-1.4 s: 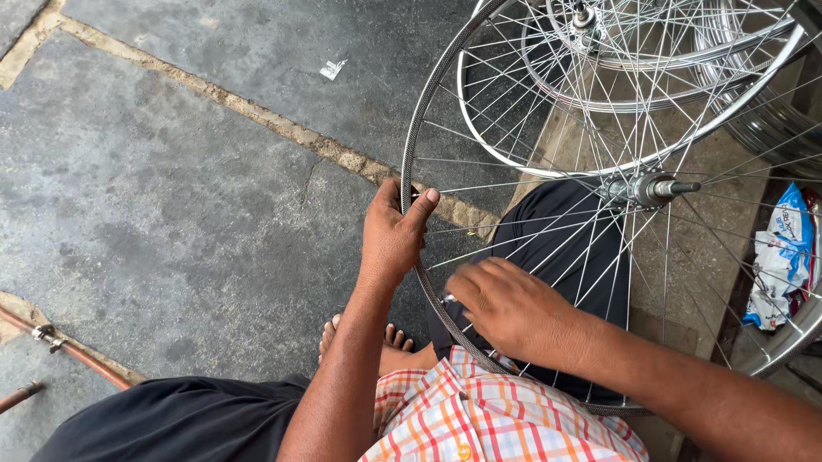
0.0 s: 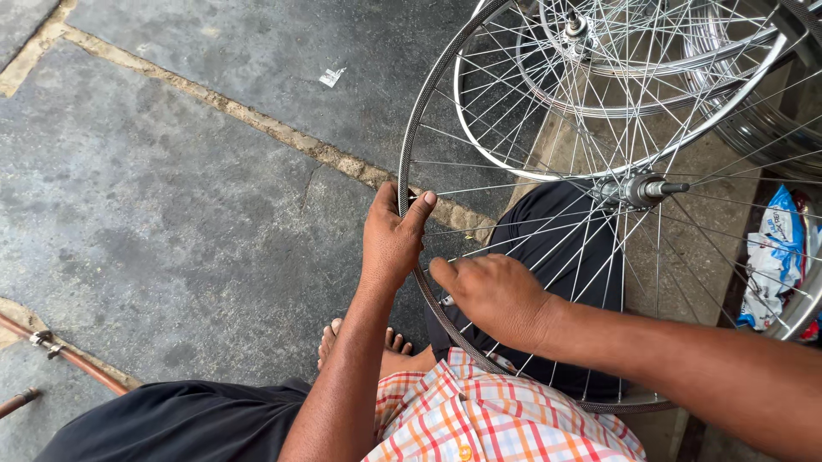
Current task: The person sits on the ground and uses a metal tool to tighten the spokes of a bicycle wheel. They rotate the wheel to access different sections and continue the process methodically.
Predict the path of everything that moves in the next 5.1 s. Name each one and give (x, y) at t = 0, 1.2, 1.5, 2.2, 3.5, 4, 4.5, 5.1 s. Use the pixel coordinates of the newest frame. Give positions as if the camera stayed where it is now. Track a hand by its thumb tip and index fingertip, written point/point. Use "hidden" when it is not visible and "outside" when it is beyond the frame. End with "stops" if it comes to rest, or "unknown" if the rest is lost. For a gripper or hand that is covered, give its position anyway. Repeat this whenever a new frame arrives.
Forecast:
round metal spoke wrench: (448, 300) (447, 298) hidden hidden hidden (450, 301) (464, 283) (472, 288)
right hand: (457, 292)/(447, 274) (457, 297)/(448, 279) (459, 297)/(457, 288) (455, 300)/(450, 288) (445, 300)/(449, 297) (464, 315)/(460, 294) (480, 295)/(474, 283) (463, 319)/(457, 302)

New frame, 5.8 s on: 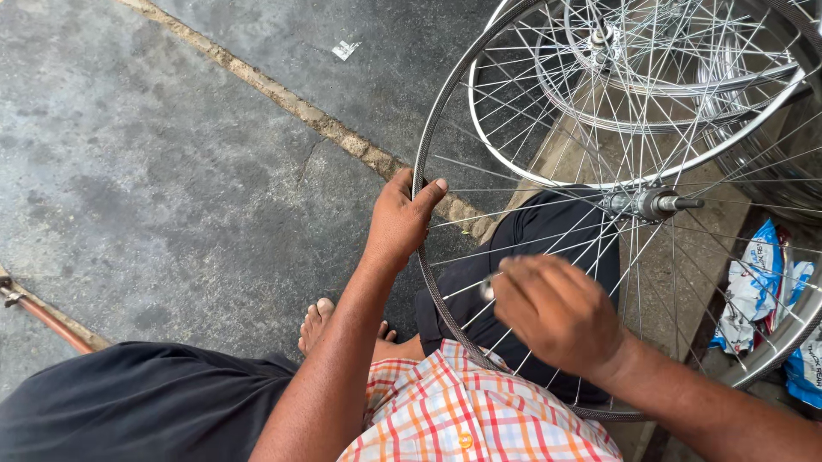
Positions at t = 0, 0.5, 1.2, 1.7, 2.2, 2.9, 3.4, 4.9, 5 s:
round metal spoke wrench: (488, 290) (455, 297) stops
right hand: (497, 296)/(500, 279) (464, 308)/(458, 287) (465, 315)/(466, 295) (462, 318)/(462, 291) (461, 319)/(466, 291) (460, 309)/(460, 287) (463, 309)/(454, 275) (459, 309)/(454, 279) (461, 318)/(460, 290)

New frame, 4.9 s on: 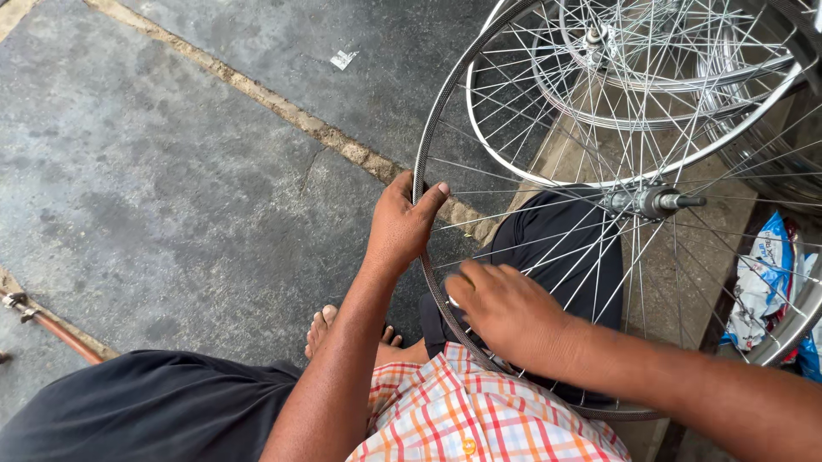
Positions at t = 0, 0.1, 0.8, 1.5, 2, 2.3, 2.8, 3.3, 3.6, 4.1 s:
round metal spoke wrench: (455, 300) (459, 298) (455, 302) (466, 297) (474, 294) (451, 304) (455, 310) (454, 304) (449, 311) (451, 312)
left hand: (446, 186)/(433, 201) (446, 187)/(430, 202) (441, 189)/(426, 204) (436, 204)/(424, 205) (440, 196)/(426, 207) stops
right hand: (462, 310)/(455, 280) (464, 319)/(462, 291) (467, 319)/(467, 294) (478, 342)/(478, 328) (484, 303)/(482, 289) (458, 310)/(456, 294) (465, 325)/(459, 296) (464, 327)/(465, 299) (461, 321)/(450, 291) (460, 320)/(449, 290)

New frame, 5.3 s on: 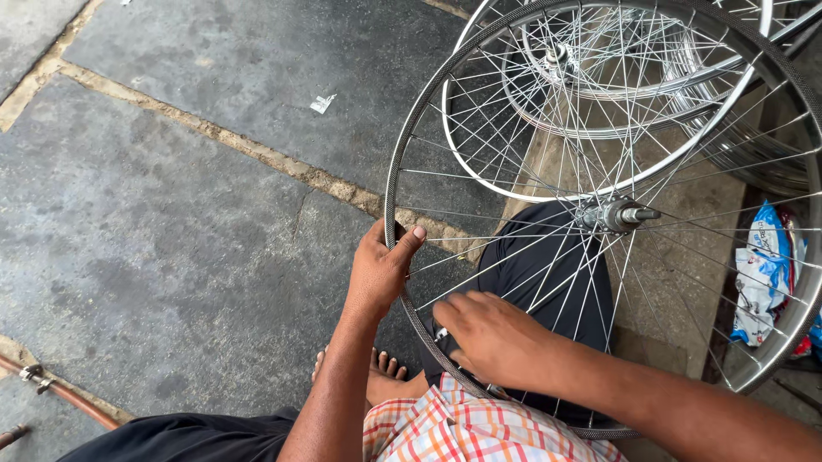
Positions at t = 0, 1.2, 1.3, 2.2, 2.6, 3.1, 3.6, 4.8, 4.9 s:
round metal spoke wrench: (443, 334) (446, 338) (444, 337) (457, 339) (464, 340) (442, 335) stops
left hand: (423, 228)/(409, 243) (426, 229)/(412, 239) (425, 229)/(412, 240) (407, 219)/(401, 230) (422, 227)/(408, 234) stops
right hand: (459, 357)/(446, 323) (458, 351)/(451, 332) (458, 339)/(449, 318) (466, 368)/(464, 356) (471, 342)/(464, 324) (450, 342)/(441, 324) (463, 352)/(451, 328) (459, 340)/(446, 317) (461, 350)/(450, 328)

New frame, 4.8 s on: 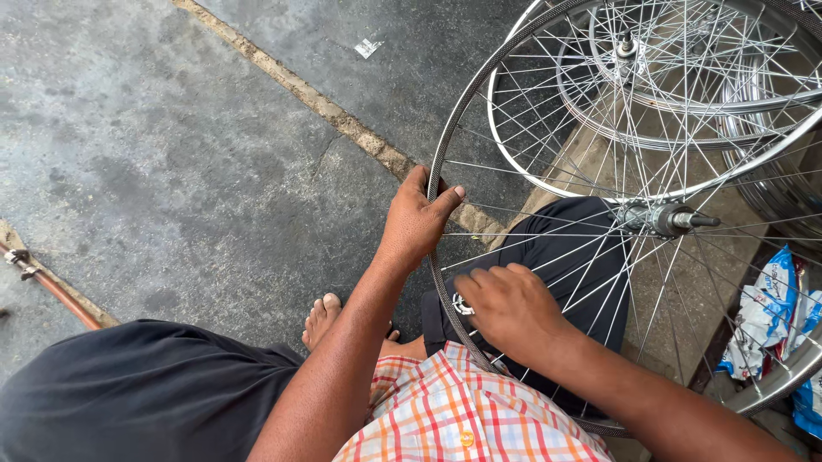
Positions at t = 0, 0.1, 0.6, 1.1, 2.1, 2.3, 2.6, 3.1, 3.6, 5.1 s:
round metal spoke wrench: (462, 304) (462, 300) (464, 297) (465, 295) (465, 301) (466, 300) (463, 303) (458, 306) (468, 280) (454, 287)
left hand: (463, 191)/(443, 193) (463, 190)/(443, 193) (465, 190)/(445, 192) (464, 190)/(446, 192) (465, 189)/(446, 191) (463, 189)/(444, 193) (464, 191)/(445, 193) (443, 185)/(438, 214) (447, 191)/(437, 232) (458, 201)/(442, 229)
right hand: (469, 310)/(461, 285) (472, 319)/(468, 295) (471, 322)/(474, 294) (474, 323)/(472, 299) (474, 310)/(469, 282) (471, 315)/(462, 279) (461, 307)/(458, 297) (472, 328)/(467, 311) (482, 299)/(471, 278) (463, 310)/(458, 277)

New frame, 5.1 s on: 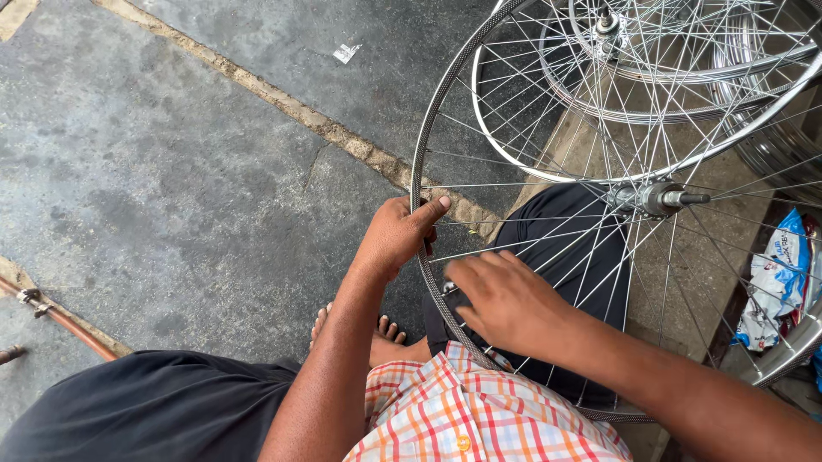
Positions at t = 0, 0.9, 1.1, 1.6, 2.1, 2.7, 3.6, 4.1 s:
right hand: (461, 309)/(453, 276) (469, 310)/(460, 286) (463, 295)/(454, 277) (461, 296)/(455, 279) (464, 304)/(460, 285) (467, 313)/(466, 289) (458, 302)/(457, 290) (485, 293)/(468, 275)

